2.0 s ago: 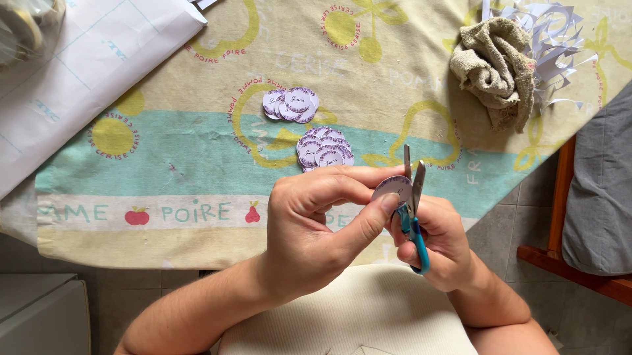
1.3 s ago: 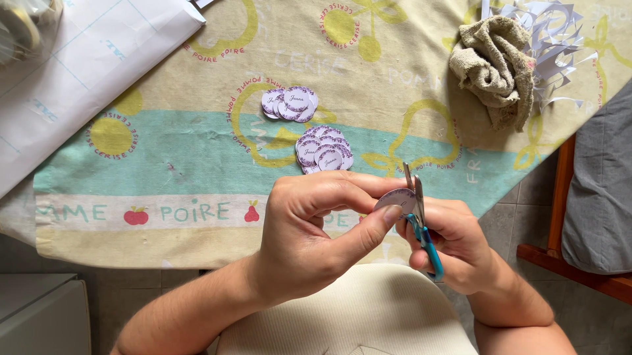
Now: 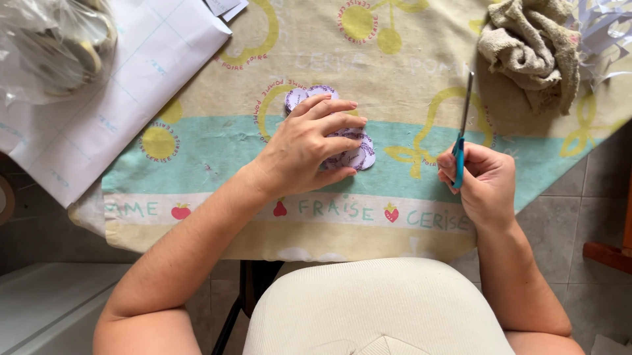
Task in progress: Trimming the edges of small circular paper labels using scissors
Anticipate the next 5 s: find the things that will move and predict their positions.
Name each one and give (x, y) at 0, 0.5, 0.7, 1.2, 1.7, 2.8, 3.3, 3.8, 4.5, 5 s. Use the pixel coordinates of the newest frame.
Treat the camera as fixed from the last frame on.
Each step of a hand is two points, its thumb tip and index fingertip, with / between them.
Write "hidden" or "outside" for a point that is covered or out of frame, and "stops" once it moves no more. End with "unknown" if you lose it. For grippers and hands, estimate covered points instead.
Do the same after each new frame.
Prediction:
teal-handled scissors: (460, 141) (402, 148) (412, 137) (412, 140) (442, 124) (423, 150) (426, 198) (421, 204) (424, 209) (424, 213)
round purple-bordered paper label: hidden (372, 169) (377, 162) (373, 163) (322, 117) stops
round purple-bordered paper label: hidden hidden hidden hidden hidden (383, 172) (397, 182) (404, 189) (405, 194) (404, 197)
left hand: (356, 168)/(357, 150) (373, 175)/(381, 156) (378, 176)/(384, 142) (383, 170)/(378, 148) (337, 113)/(330, 91) (387, 188)/(382, 162) (402, 179)/(401, 191) (411, 187)/(410, 198) (414, 194)/(411, 204) (411, 198)/(412, 199)
right hand: (442, 154)/(444, 172) (383, 168)/(390, 170) (388, 159)/(393, 160) (391, 158)/(393, 163) (416, 145)/(412, 151) (398, 172)/(402, 176) (424, 235)/(403, 231) (417, 241)/(403, 226) (419, 250)/(409, 235) (420, 252)/(417, 244)

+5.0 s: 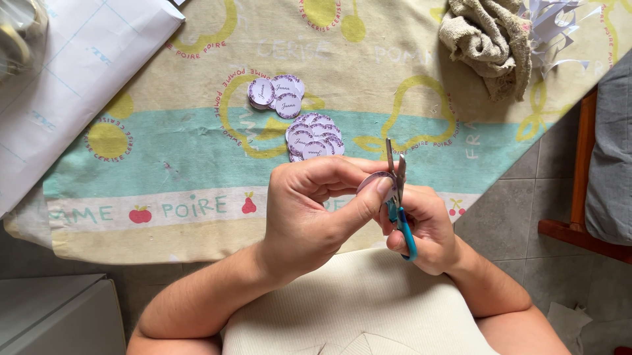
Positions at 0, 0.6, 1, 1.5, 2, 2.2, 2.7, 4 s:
teal-handled scissors: (397, 200) (409, 199) (499, 134) (439, 94) (424, 94) (430, 87) (430, 85) (360, 102)
round purple-bordered paper label: (376, 185) (390, 183) (389, 164) (376, 125) (363, 125) (318, 97) (267, 87) hidden
left hand: (383, 185)/(384, 186) (397, 187)/(396, 192) (398, 173)/(394, 172) (334, 116)/(331, 106) (356, 146)/(357, 134) (308, 108)/(310, 108) (309, 170)/(313, 140) (311, 129)/(297, 114)
right hand: (394, 240)/(391, 232) (405, 231)/(405, 231) (456, 173)/(422, 127) (395, 133)/(398, 140) (376, 125)/(381, 127) (383, 118)/(383, 122) (391, 113)/(391, 119) (340, 138)/(352, 136)

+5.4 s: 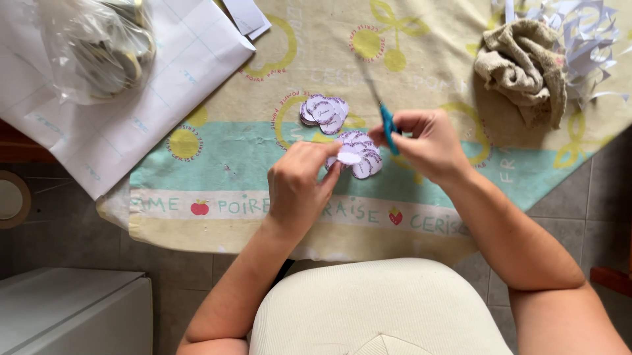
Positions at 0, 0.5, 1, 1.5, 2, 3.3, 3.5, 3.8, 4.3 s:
teal-handled scissors: (383, 110) (376, 127) (393, 116) (439, 73) (390, 90) (368, 69) (371, 68) (364, 75) (375, 64)
round purple-bordered paper label: (350, 158) (361, 157) (364, 137) (402, 95) (363, 114) (342, 92) (343, 90) (338, 97) hidden
round purple-bordered paper label: hidden hidden hidden hidden (305, 115) (302, 95) (307, 99) (303, 99) hidden
left hand: (338, 159)/(341, 148) (356, 175)/(363, 175) (356, 158)/(342, 123) (341, 127)/(332, 106) (308, 120)/(321, 101) (294, 95)/(287, 80) (299, 99)/(292, 85) (298, 97)/(293, 88) (304, 105)/(300, 97)
right hand: (377, 136)/(376, 136) (371, 156)/(374, 154) (378, 140)/(380, 138) (413, 97)/(415, 102) (374, 115)/(379, 116) (351, 94)/(354, 97) (353, 92)/(356, 95) (359, 100)/(350, 97) (360, 82)/(360, 91)

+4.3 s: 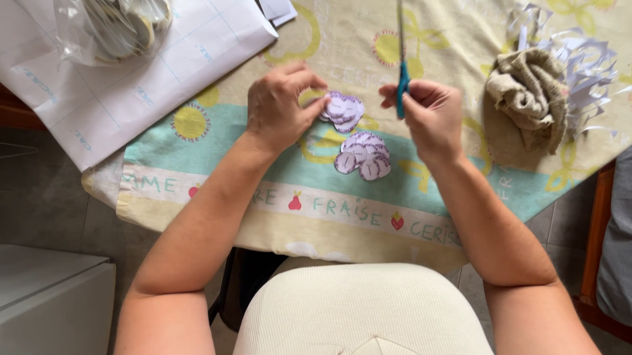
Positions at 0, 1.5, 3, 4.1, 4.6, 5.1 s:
teal-handled scissors: (403, 67) (402, 86) (442, 173) (446, 181) (453, 187) (454, 191)
round purple-bordered paper label: hidden (372, 107) (438, 147) (442, 154) (450, 158) (453, 160)
left hand: (324, 99)/(323, 90) (363, 115)/(361, 89) (444, 150)/(443, 163) (446, 161)/(444, 174) (455, 163)/(451, 182) (458, 168)/(452, 182)
right hand: (385, 83)/(383, 92) (383, 114)/(384, 115) (431, 203)/(397, 179) (436, 212)/(415, 210) (441, 216)/(410, 184) (447, 221)/(429, 219)

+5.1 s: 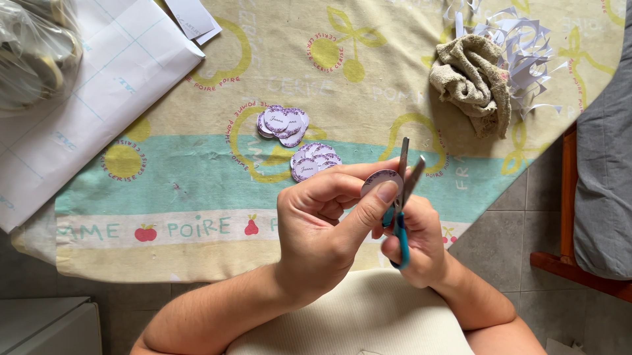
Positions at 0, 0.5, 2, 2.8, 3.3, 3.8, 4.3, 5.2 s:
teal-handled scissors: (399, 207) (402, 209) (406, 215) (408, 219) (409, 218) (410, 220) (487, 163) (327, 129)
round purple-bordered paper label: (382, 185) (385, 187) (388, 195) (389, 196) (390, 197) (389, 199) (410, 182) (278, 120)
left hand: (388, 193)/(384, 209) (391, 194)/(392, 206) (394, 200)/(390, 212) (396, 202)/(389, 219) (394, 203)/(393, 214) (395, 205)/(392, 215) (419, 193)/(408, 204) (312, 171)/(299, 178)
right hand: (390, 244)/(382, 236) (395, 246)/(379, 229) (397, 250)/(395, 245) (401, 257)/(389, 241) (401, 254)/(399, 247) (406, 259)/(401, 245) (496, 187)/(441, 199) (317, 157)/(321, 158)

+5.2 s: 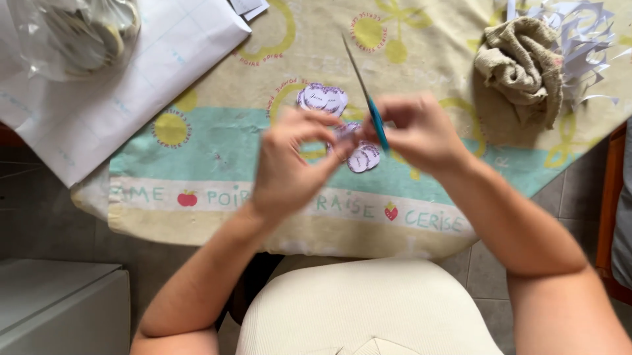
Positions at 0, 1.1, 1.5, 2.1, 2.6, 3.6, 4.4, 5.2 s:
teal-handled scissors: (371, 105) (410, 126) (417, 141) (443, 116) (419, 126) (411, 157) (425, 180) (384, 87)
round purple-bordered paper label: hidden (378, 145) (382, 163) (331, 115) (331, 115) (331, 115) (331, 115) hidden
round purple-bordered paper label: hidden hidden hidden (339, 145) (355, 145) (380, 169) (413, 166) (355, 106)
left hand: (355, 143)/(342, 150) (356, 172)/(351, 135) (388, 172)/(386, 144) (335, 158)/(327, 127) (361, 155)/(343, 139) (378, 157)/(378, 162) (415, 164)/(409, 176) (359, 125)/(348, 115)
right hand: (358, 132)/(362, 134) (388, 147)/(396, 149) (393, 168)/(402, 168) (416, 139)/(418, 152) (394, 148)/(397, 154) (384, 182)/(395, 182) (423, 219)/(401, 207) (358, 107)/(371, 114)

